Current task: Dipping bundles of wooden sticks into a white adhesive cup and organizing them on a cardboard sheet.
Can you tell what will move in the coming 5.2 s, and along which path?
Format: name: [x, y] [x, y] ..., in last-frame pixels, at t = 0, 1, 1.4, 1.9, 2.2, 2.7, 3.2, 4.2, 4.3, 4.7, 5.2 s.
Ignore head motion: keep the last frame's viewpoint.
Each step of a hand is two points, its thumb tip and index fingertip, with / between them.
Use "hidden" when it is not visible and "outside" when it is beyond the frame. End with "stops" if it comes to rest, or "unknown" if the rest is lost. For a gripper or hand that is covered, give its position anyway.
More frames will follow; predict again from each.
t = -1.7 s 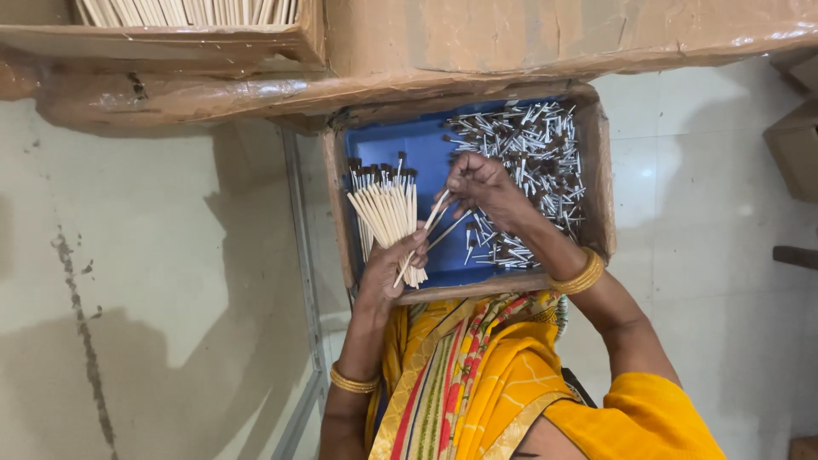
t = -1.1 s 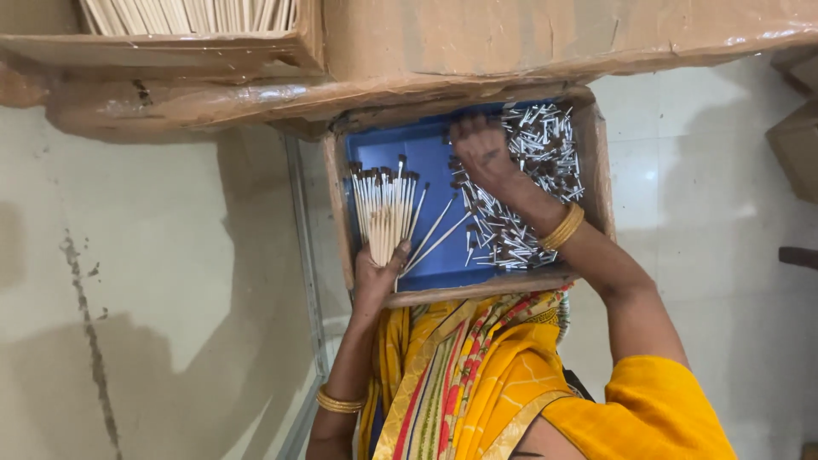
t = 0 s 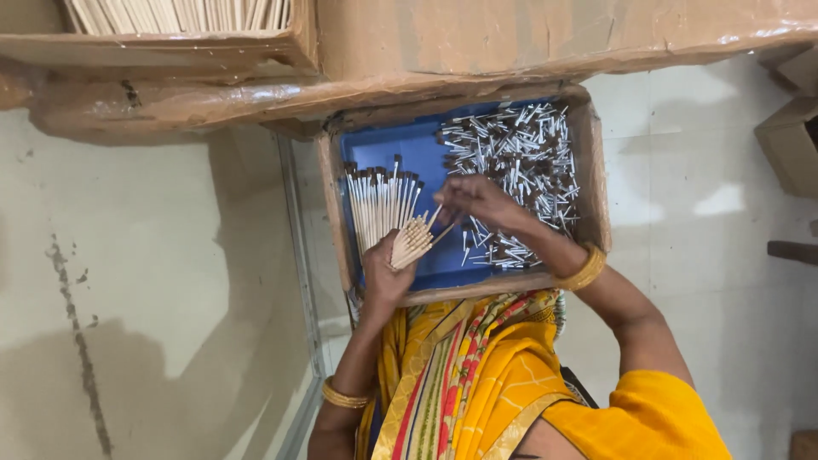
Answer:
bundle of wooden sticks: [410, 243] [394, 229] [412, 239] [380, 235] [392, 232] [393, 234] [426, 250] [388, 234] [389, 233] [410, 247] [382, 238]
wooden brush handle: hidden hidden hidden hidden hidden [424, 239] [433, 223] hidden hidden hidden hidden
right hand: [440, 195]/[443, 201] [457, 178]/[458, 180] [442, 186]/[440, 188] [462, 145]/[447, 133] [450, 168]/[441, 161] [453, 183]/[451, 183] [445, 196]/[447, 200] [444, 181]/[445, 184] [442, 188]/[444, 190] [422, 182]/[427, 182] [437, 166]/[439, 166]

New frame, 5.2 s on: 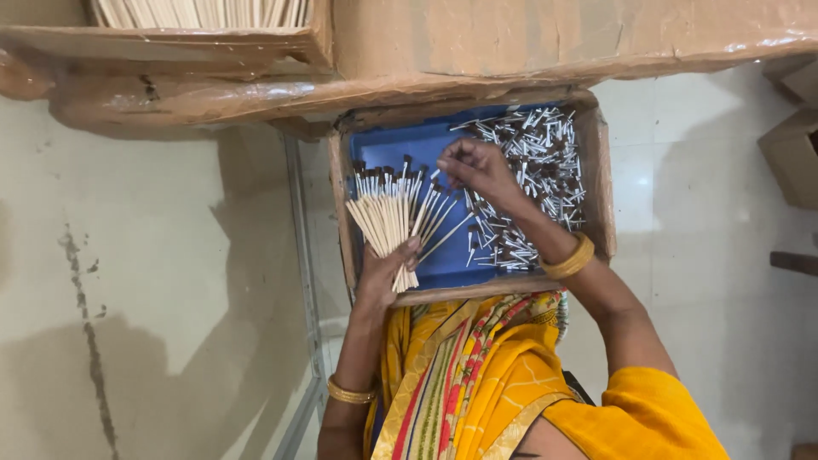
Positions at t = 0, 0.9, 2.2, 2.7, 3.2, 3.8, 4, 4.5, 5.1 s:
bundle of wooden sticks: [387, 234] [423, 247] [388, 230] [429, 250] [387, 233] [400, 231] [402, 230] [395, 233] [403, 232]
left hand: [414, 241]/[412, 228] [433, 245]/[430, 233] [414, 235]/[417, 224] [426, 250]/[427, 239] [405, 242]/[405, 237] [428, 232]/[429, 225] [434, 234]/[429, 223] [412, 240]/[411, 232] [433, 241]/[431, 231]
right hand: [443, 163]/[445, 163] [450, 187]/[450, 191] [453, 168]/[451, 173] [449, 196]/[451, 200] [464, 154]/[459, 141] [459, 177]/[460, 177] [454, 188]/[459, 190] [466, 148]/[456, 137] [457, 177]/[454, 181]

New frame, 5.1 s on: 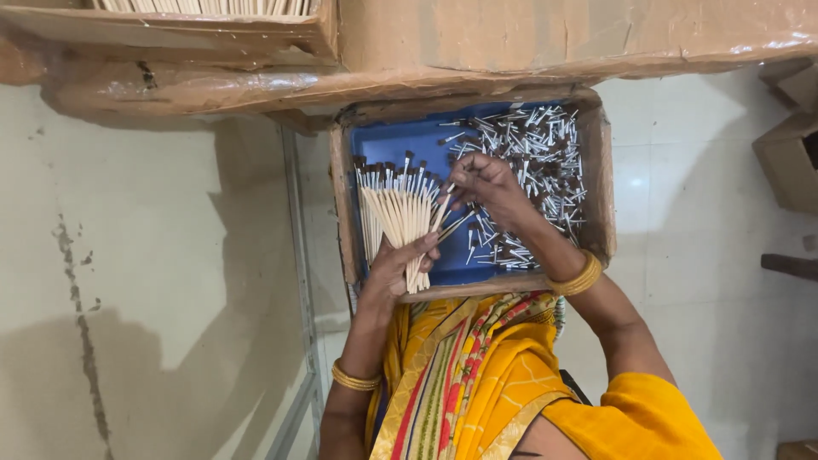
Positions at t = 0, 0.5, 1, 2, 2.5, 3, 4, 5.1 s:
bundle of wooden sticks: [403, 229] [405, 227] [387, 234] [395, 228] [407, 237] [386, 228] [397, 238] [389, 228]
wooden brush handle: [432, 231] [438, 231] [457, 239] [457, 239] [457, 239] [457, 239] [448, 221] hidden
left hand: [433, 238]/[431, 228] [438, 236]/[434, 228] [406, 245]/[407, 235] [427, 234]/[425, 229] [413, 242]/[407, 228] [416, 233]/[415, 223] [416, 233]/[410, 224] [408, 235]/[407, 232]
right hand: [458, 174]/[455, 177] [456, 190]/[455, 193] [461, 166]/[458, 138] [449, 186]/[450, 189] [436, 169]/[439, 171] [453, 154]/[454, 152] [425, 254]/[422, 239] [444, 169]/[453, 150]

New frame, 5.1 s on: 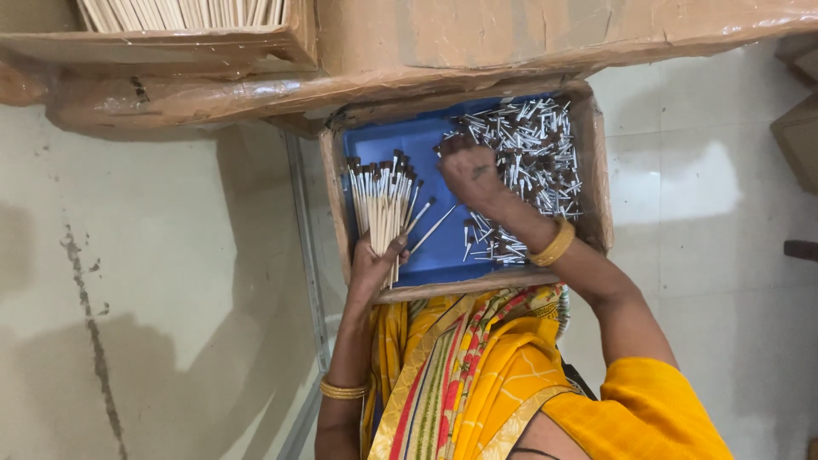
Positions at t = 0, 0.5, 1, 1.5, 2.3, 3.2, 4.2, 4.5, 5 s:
bundle of wooden sticks: [385, 229] [375, 229] [390, 232] [413, 245] [385, 228] [380, 230] [430, 243] [392, 232] [381, 224]
wooden brush handle: hidden [403, 236] [420, 235] [425, 223] hidden hidden hidden hidden hidden
left hand: [404, 236]/[403, 232] [404, 233]/[402, 227] [413, 236]/[416, 233] [413, 248]/[411, 235] [410, 234]/[416, 223] [405, 233]/[407, 234] [421, 246]/[423, 231] [408, 238]/[406, 230] [407, 230]/[411, 216]
right hand: [438, 169]/[446, 150] [445, 159]/[444, 153] [458, 176]/[458, 179] [440, 190]/[442, 197] [443, 176]/[442, 181] [445, 141]/[449, 130] [445, 192]/[448, 197] [451, 144]/[443, 135] [441, 163]/[442, 165]

